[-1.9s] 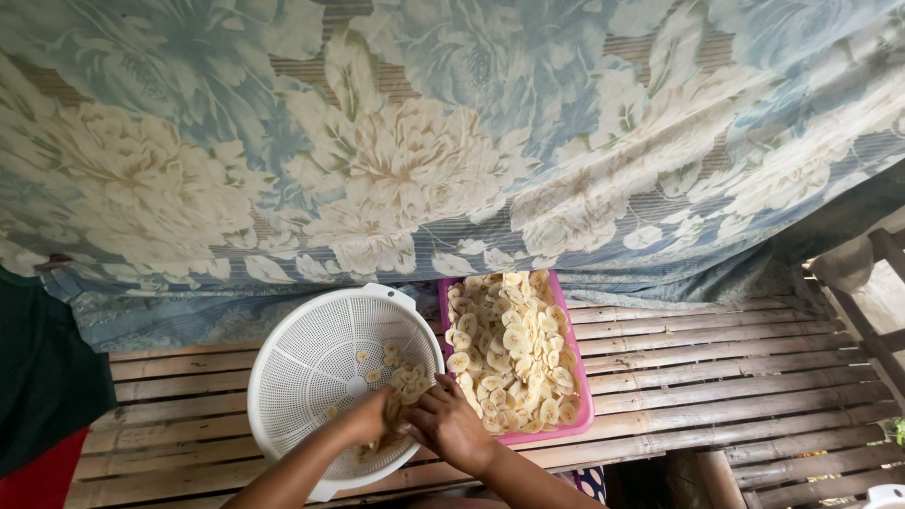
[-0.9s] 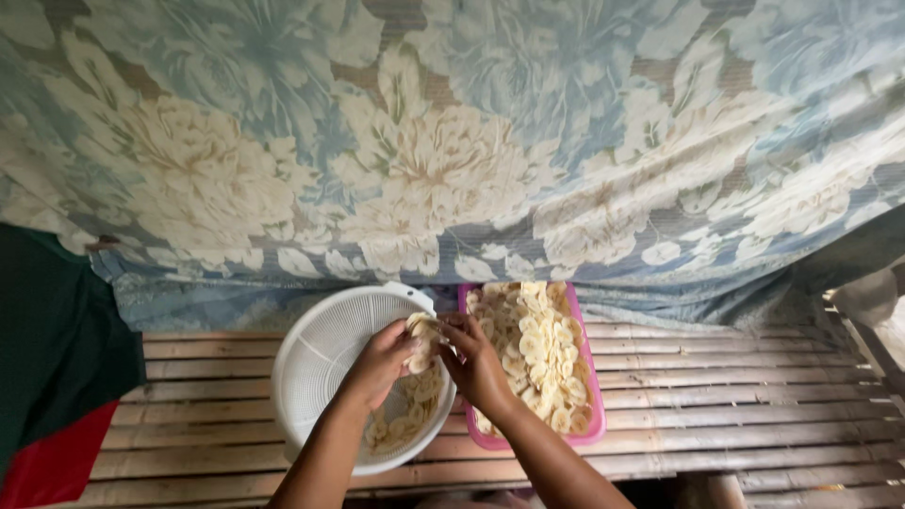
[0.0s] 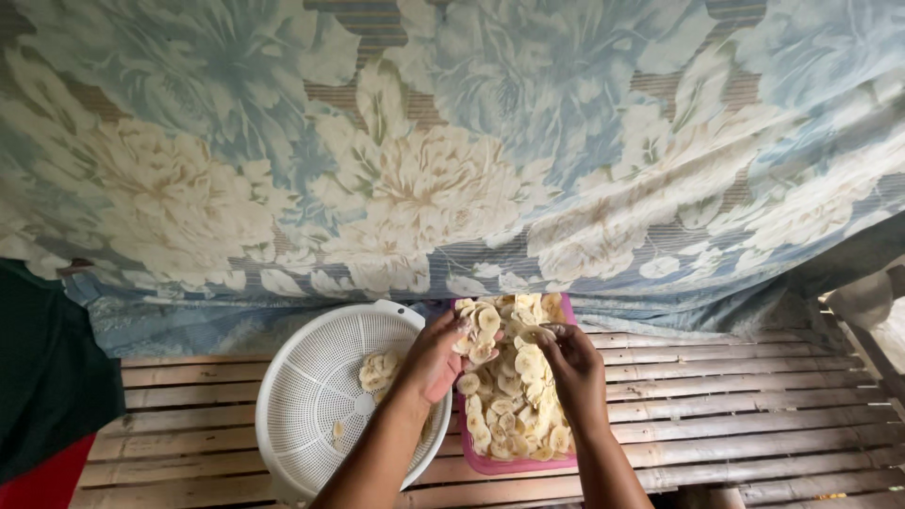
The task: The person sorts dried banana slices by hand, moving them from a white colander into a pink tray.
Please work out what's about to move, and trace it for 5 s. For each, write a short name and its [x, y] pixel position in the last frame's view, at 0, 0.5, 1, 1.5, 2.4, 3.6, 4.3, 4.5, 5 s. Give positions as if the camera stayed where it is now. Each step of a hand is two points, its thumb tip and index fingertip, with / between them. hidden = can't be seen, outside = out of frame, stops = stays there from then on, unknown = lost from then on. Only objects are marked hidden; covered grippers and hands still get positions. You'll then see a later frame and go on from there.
handful of banana slices: [478, 329] [490, 323] [491, 327] [487, 323] [494, 325] [495, 321] [498, 321] [501, 316] [502, 326]
left hand: [465, 321]/[483, 309] [487, 324]/[494, 317] [494, 332]/[496, 311] [491, 319]/[494, 308] [495, 325]/[497, 312] [506, 324]/[505, 307] [509, 326]/[504, 301] [506, 324]/[504, 300] [498, 330]/[506, 311]
right hand: [543, 334]/[543, 326] [506, 340]/[509, 316] [540, 327]/[539, 311] [507, 341]/[511, 317] [505, 350]/[514, 336] [547, 315]/[546, 312] [559, 297]/[557, 295] [531, 310]/[533, 305] [531, 320]/[531, 314]

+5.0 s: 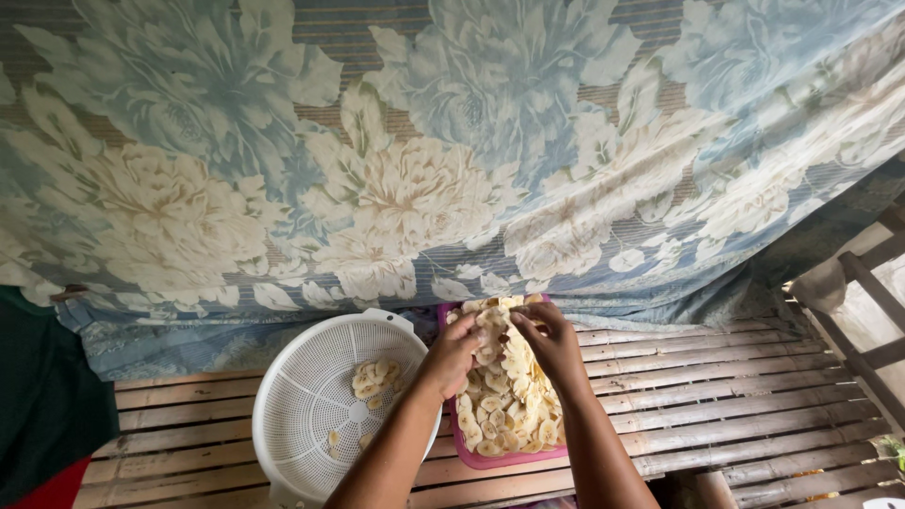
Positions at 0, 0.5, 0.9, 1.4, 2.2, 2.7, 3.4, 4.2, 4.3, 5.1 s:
handful of banana slices: [488, 329] [483, 339] [478, 343] [493, 342] [487, 334] [493, 353] [486, 338] [484, 330] [490, 329] [493, 316]
left hand: [484, 333]/[491, 315] [473, 327]/[496, 310] [476, 337]/[495, 317] [482, 329]/[497, 314] [498, 329]/[501, 325] [513, 358]/[508, 352] [493, 356]/[503, 308] [482, 317]/[488, 310] [491, 317]/[498, 312] [494, 337]/[500, 297]
right hand: [514, 320]/[514, 315] [531, 337]/[532, 337] [485, 354]/[485, 333] [515, 328]/[511, 328] [541, 336]/[539, 323] [531, 350]/[525, 341] [499, 342]/[499, 329] [529, 341]/[529, 338] [520, 336]/[525, 328] [503, 347]/[502, 328]

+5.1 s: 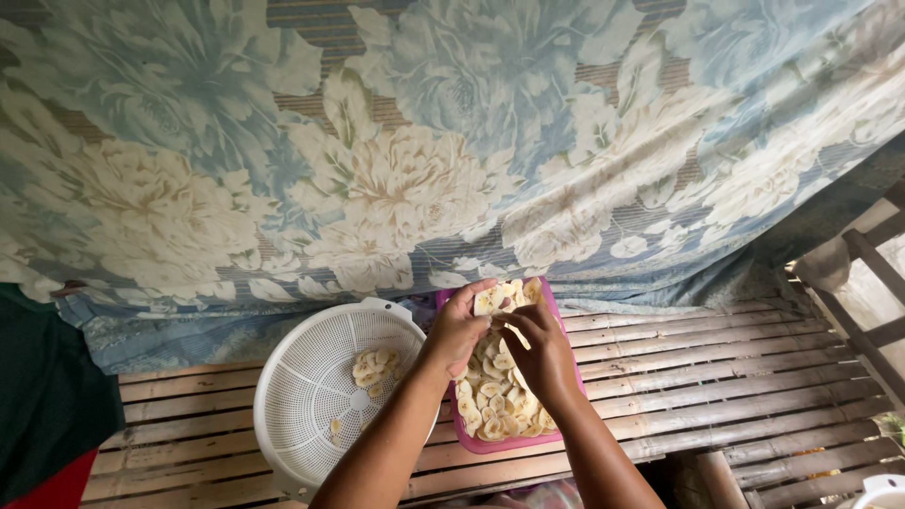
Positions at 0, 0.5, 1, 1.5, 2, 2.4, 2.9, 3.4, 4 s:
handful of banana slices: [373, 368] [373, 368] [373, 368] [373, 368] [389, 372] [400, 374] [390, 366] [400, 345] [441, 327]
left hand: [491, 322]/[496, 282] [490, 299]/[496, 286] [494, 311]/[497, 305] [473, 303]/[474, 292] [405, 339]/[398, 339] [413, 376]/[401, 372] [387, 356]/[400, 348] [389, 328]/[409, 319] [448, 329]/[447, 313]
right hand: [500, 332]/[498, 314] [522, 351]/[529, 348] [523, 322]/[518, 314] [531, 328]/[528, 332] [537, 347]/[534, 332] [423, 432]/[413, 405] [432, 418]/[427, 392] [434, 332]/[427, 321] [469, 314]/[463, 317]

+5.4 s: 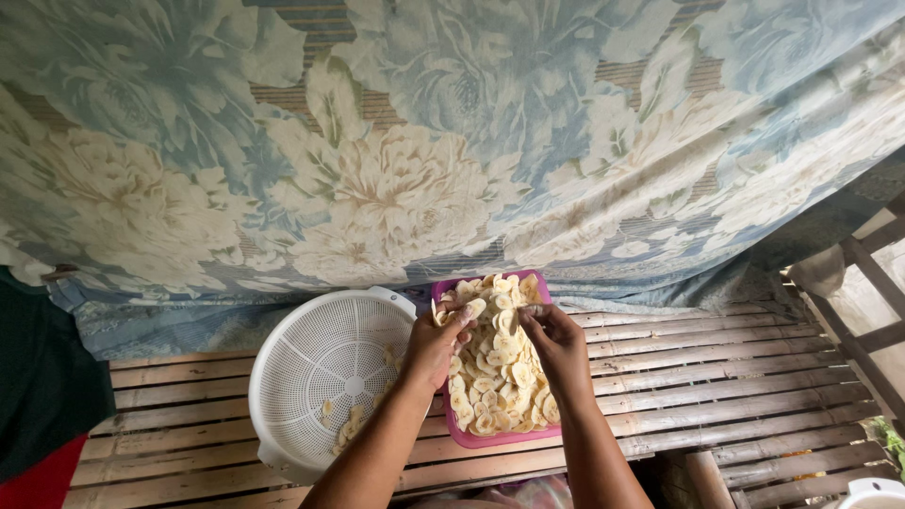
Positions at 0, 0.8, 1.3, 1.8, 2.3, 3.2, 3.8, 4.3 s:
handful of banana slices: [455, 312] [462, 324] [443, 319] [399, 319] [439, 324] [456, 321] [378, 326] [404, 343]
left hand: [468, 313]/[469, 308] [482, 329]/[486, 319] [451, 322]/[449, 315] [416, 318]/[413, 308] [448, 322]/[447, 311] [472, 322]/[483, 320] [398, 325]/[400, 322] [404, 318]/[425, 313]
right hand: [523, 319]/[521, 313] [494, 336]/[500, 316] [487, 334]/[485, 327] [429, 332]/[429, 308] [477, 344]/[481, 337] [518, 324]/[515, 325] [452, 338]/[452, 331] [446, 342]/[444, 331]

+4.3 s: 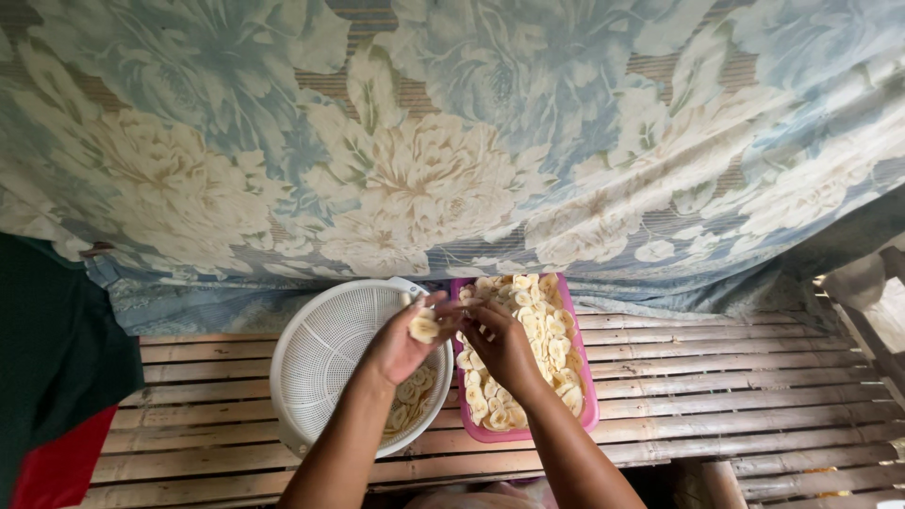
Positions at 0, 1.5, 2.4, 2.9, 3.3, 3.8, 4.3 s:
handful of banana slices: [423, 325] [466, 331] [470, 320] [477, 323] [478, 324] [458, 305] [484, 332]
left hand: [422, 304]/[443, 300] [466, 302]/[493, 303] [469, 298]/[490, 290] [481, 313]/[503, 311] [477, 298]/[503, 290] [460, 295]/[485, 274] [484, 310]/[514, 308]
right hand: [463, 329]/[461, 318] [510, 334]/[512, 327] [506, 358]/[505, 336] [489, 343]/[496, 323] [509, 364]/[511, 357] [511, 347]/[516, 342] [501, 345]/[503, 332]

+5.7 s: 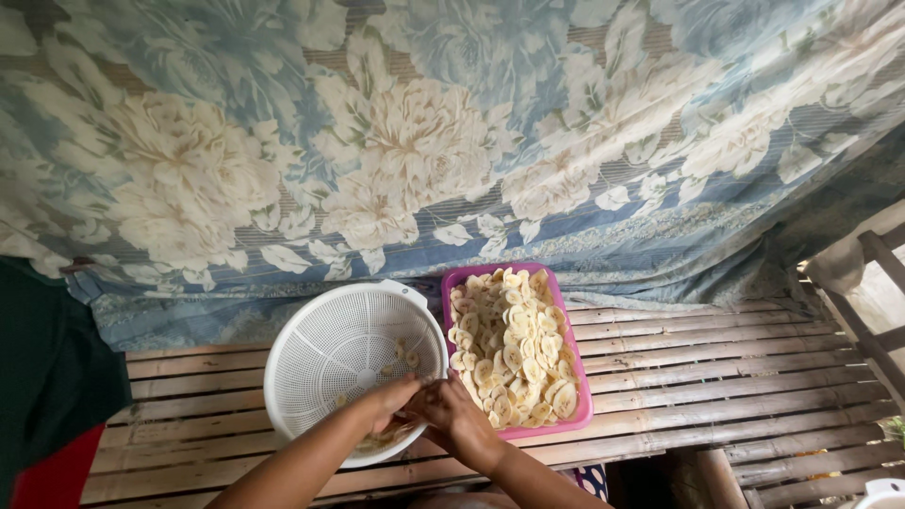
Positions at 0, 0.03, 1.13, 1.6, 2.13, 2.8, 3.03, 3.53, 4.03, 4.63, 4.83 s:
handful of banana slices: [399, 417] [401, 415] [388, 333] [387, 331] [411, 327] [408, 320] [406, 315] [403, 317] [410, 314] [420, 328] [421, 337]
left hand: [427, 379]/[430, 390] [428, 380]/[429, 392] [390, 329]/[399, 318] [398, 320]/[399, 313] [401, 313]/[427, 305] [410, 326]/[409, 299] [409, 326]/[411, 300] [410, 325]/[410, 302] [416, 323]/[412, 297] [421, 338]/[419, 304] [428, 344]/[425, 311]
right hand: [425, 430]/[411, 407] [424, 429]/[414, 404] [416, 326]/[411, 315] [440, 320]/[437, 317] [428, 342]/[423, 322] [460, 344]/[457, 328] [421, 343]/[417, 319] [426, 336]/[425, 318] [432, 328]/[432, 311] [462, 344]/[461, 330] [445, 346]/[444, 327]

